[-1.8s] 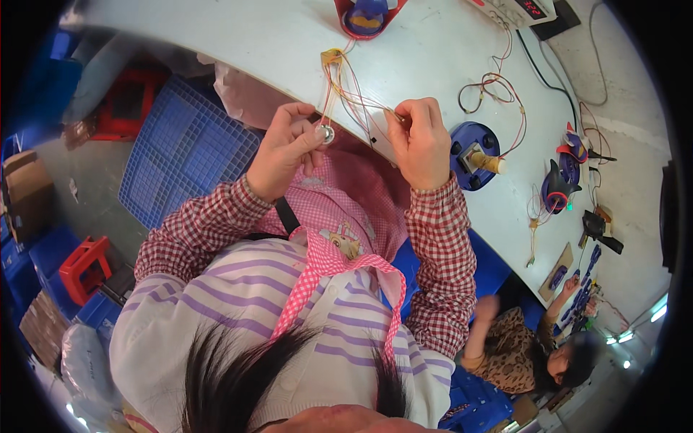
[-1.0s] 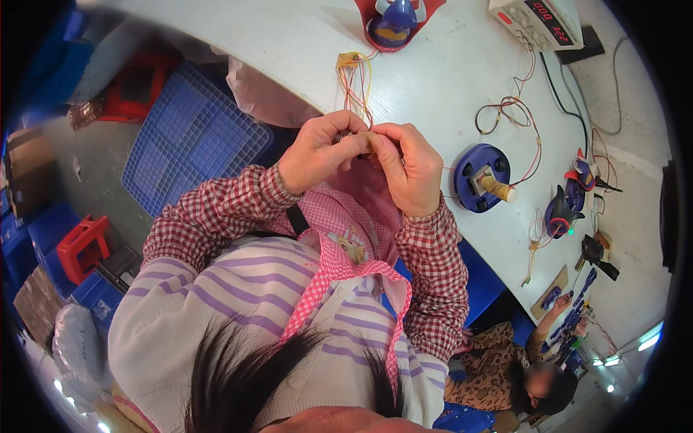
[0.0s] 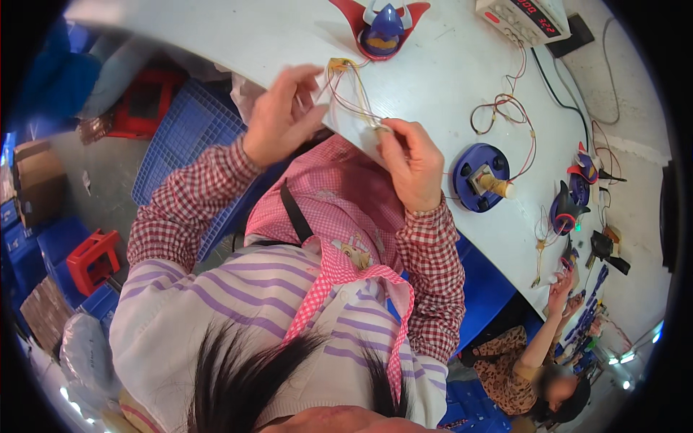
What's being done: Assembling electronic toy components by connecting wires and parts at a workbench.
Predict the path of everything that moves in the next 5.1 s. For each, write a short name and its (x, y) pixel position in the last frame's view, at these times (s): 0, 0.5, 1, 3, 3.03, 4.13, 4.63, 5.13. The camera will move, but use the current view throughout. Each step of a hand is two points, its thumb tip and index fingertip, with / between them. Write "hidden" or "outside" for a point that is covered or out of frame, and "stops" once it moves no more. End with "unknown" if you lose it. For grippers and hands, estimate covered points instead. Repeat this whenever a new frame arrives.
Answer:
wire harness with circuit boards and buzzer: (349, 95) (352, 100) (361, 103) (347, 107) (349, 104) (357, 107) (365, 108) (364, 110)
left hand: (322, 103)/(327, 80) (310, 29)/(344, 5) (341, 70)/(347, 54) (344, 151)/(359, 148) (345, 152)/(359, 150) (363, 144)/(362, 155) (361, 148)/(362, 158) unknown
right hand: (377, 142)/(383, 124) (397, 117)/(397, 103) (410, 115)/(411, 104) (414, 122)/(418, 109) (412, 123)/(416, 110) (375, 164)/(379, 153) (374, 168)/(374, 160) (369, 173)/(371, 165)

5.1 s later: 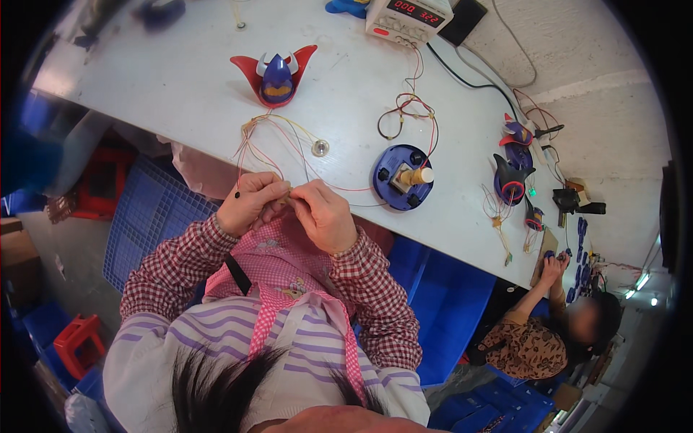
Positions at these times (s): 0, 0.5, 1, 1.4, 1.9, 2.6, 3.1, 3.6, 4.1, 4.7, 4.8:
purple horned toy head with red collar: (276, 79) (276, 79) (276, 79) (276, 79) (292, 81) (367, 112) (401, 135) (150, 26) outside (163, 12) (163, 12)
wire harness with circuit boards and buzzer: (272, 145) (272, 144) (272, 144) (272, 144) (244, 145) (391, 184) (407, 187) (147, 71) (170, 34) (244, 41) (244, 41)
round purple toy base: (402, 178) (402, 178) (416, 162) (409, 178) (409, 178) (398, 176) (385, 175) (149, 54) (163, 21) (167, 26) (167, 26)
wired battery test plug with taped handle: (413, 176) (413, 176) (412, 182) (462, 176) stops
purple horned toy head with red collar: (510, 182) (510, 182) (510, 182) (510, 182) (510, 182) (510, 182) (510, 182) (510, 182) (510, 182) (504, 198) (497, 206)
wire harness with circuit boards and buzzer: (497, 223) (497, 223) (497, 223) (497, 223) (497, 223) (497, 223) (497, 223) (497, 223) (497, 223) (484, 242) (480, 255)
round purple toy base: hidden hidden hidden hidden hidden hidden hidden hidden (500, 184) (498, 212) (504, 224)
right hand: (297, 204)/(296, 194) (376, 212)/(399, 200) (405, 177)/(413, 173) (466, 165)/(470, 164) (275, 142)/(265, 116) (410, 158)/(415, 157) (417, 160)/(425, 159) (335, 166)/(338, 160) (515, 216)/(518, 215) (506, 210)/(503, 211) (504, 223)/(501, 225)

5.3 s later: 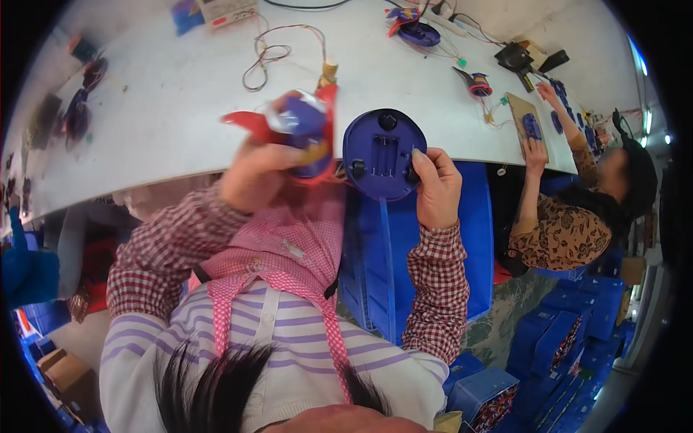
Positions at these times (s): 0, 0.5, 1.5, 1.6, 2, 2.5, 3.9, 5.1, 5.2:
wired battery test plug with taped handle: (328, 76) (328, 76) (332, 76) (326, 62) (272, 88) (263, 100) (253, 102) stops
purple horned toy head with red collar: (298, 132) (127, 128) (131, 102) stops
wire harness with circuit boards and buzzer: (285, 150) (156, 173) (150, 128) (150, 128) (150, 128) (150, 128) (156, 154) (151, 157) (150, 156)
round purple toy base: (384, 154) (307, 122) (267, 108) (267, 108) (291, 109) (290, 107) (258, 108) stops
left hand: (302, 150)/(307, 98) (129, 134)/(130, 121) (101, 121)/(103, 102) (167, 136)/(173, 107) (268, 92)/(263, 90) (264, 93)/(264, 92) (163, 124)/(164, 124) (147, 213)/(149, 215) (149, 212)/(151, 215)
right hand: (416, 153)/(414, 153) (339, 123)/(335, 126) (332, 69)/(341, 66) (330, 59)/(335, 57) (283, 88)/(288, 80) (276, 105)/(278, 95) (160, 203)/(158, 196) (165, 209)/(164, 206) (169, 210)/(168, 209)

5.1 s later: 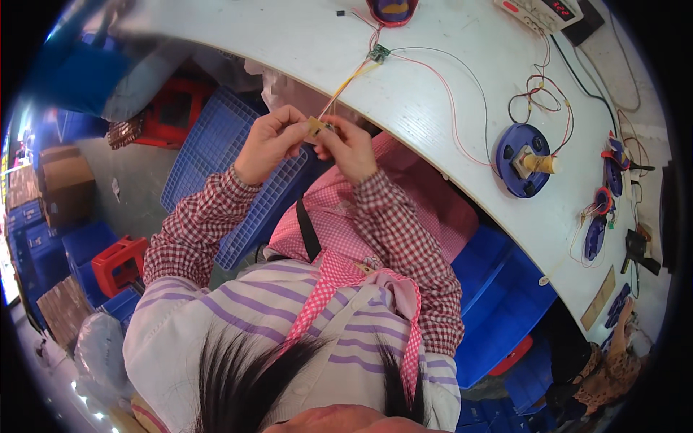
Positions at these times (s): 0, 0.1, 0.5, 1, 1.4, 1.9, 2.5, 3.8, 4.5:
wire harness with circuit boards and buzzer: (360, 71) (363, 72) (376, 76) (386, 74) (372, 76) (336, 72) (356, 63) (401, 79) (406, 77)
left hand: (307, 126)/(307, 130) (311, 129)/(311, 133) (340, 133)/(337, 139) (351, 130)/(350, 125) (376, 56)/(373, 48) (343, 41)/(345, 36) (351, 38)/(358, 29) (372, 143)/(373, 146) (386, 143)/(388, 147)
right hand: (322, 130)/(319, 123) (333, 140)/(327, 133) (359, 151)/(355, 140) (372, 153)/(372, 142) (353, 152)/(353, 141) (326, 150)/(326, 141) (345, 143)/(346, 135) (401, 165)/(401, 145) (425, 153)/(434, 136)

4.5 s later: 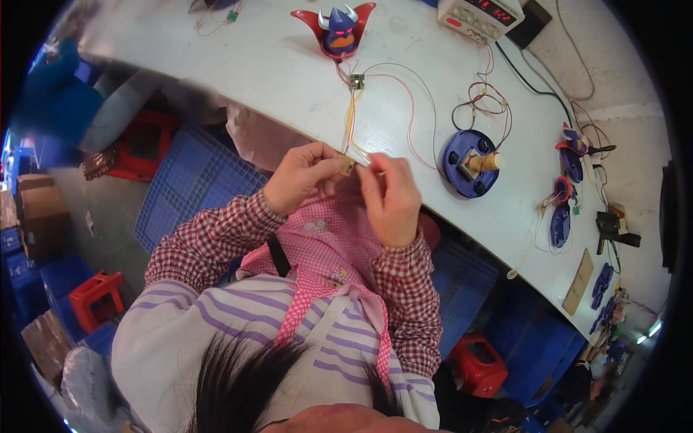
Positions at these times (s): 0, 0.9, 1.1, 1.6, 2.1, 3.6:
wired battery test plug with taped handle: (480, 162) (480, 162) (480, 162) (480, 162) (483, 158) (529, 157)
purple horned toy head with red collar: (339, 34) (339, 34) (339, 34) (339, 34) (339, 34) (456, 88)
wire harness with circuit boards and buzzer: (353, 103) (357, 96) (357, 96) (360, 97) (347, 90) (455, 142)
left hand: (338, 164)/(340, 168) (342, 158)/(341, 163) (338, 158)/(341, 163) (334, 159)/(332, 157) (450, 188)/(471, 124) (447, 112)/(442, 84)
right hand: (374, 170)/(380, 154) (357, 172)/(359, 163) (355, 172)/(357, 163) (368, 181)/(376, 169) (471, 158)/(485, 146) (476, 146)/(483, 143)

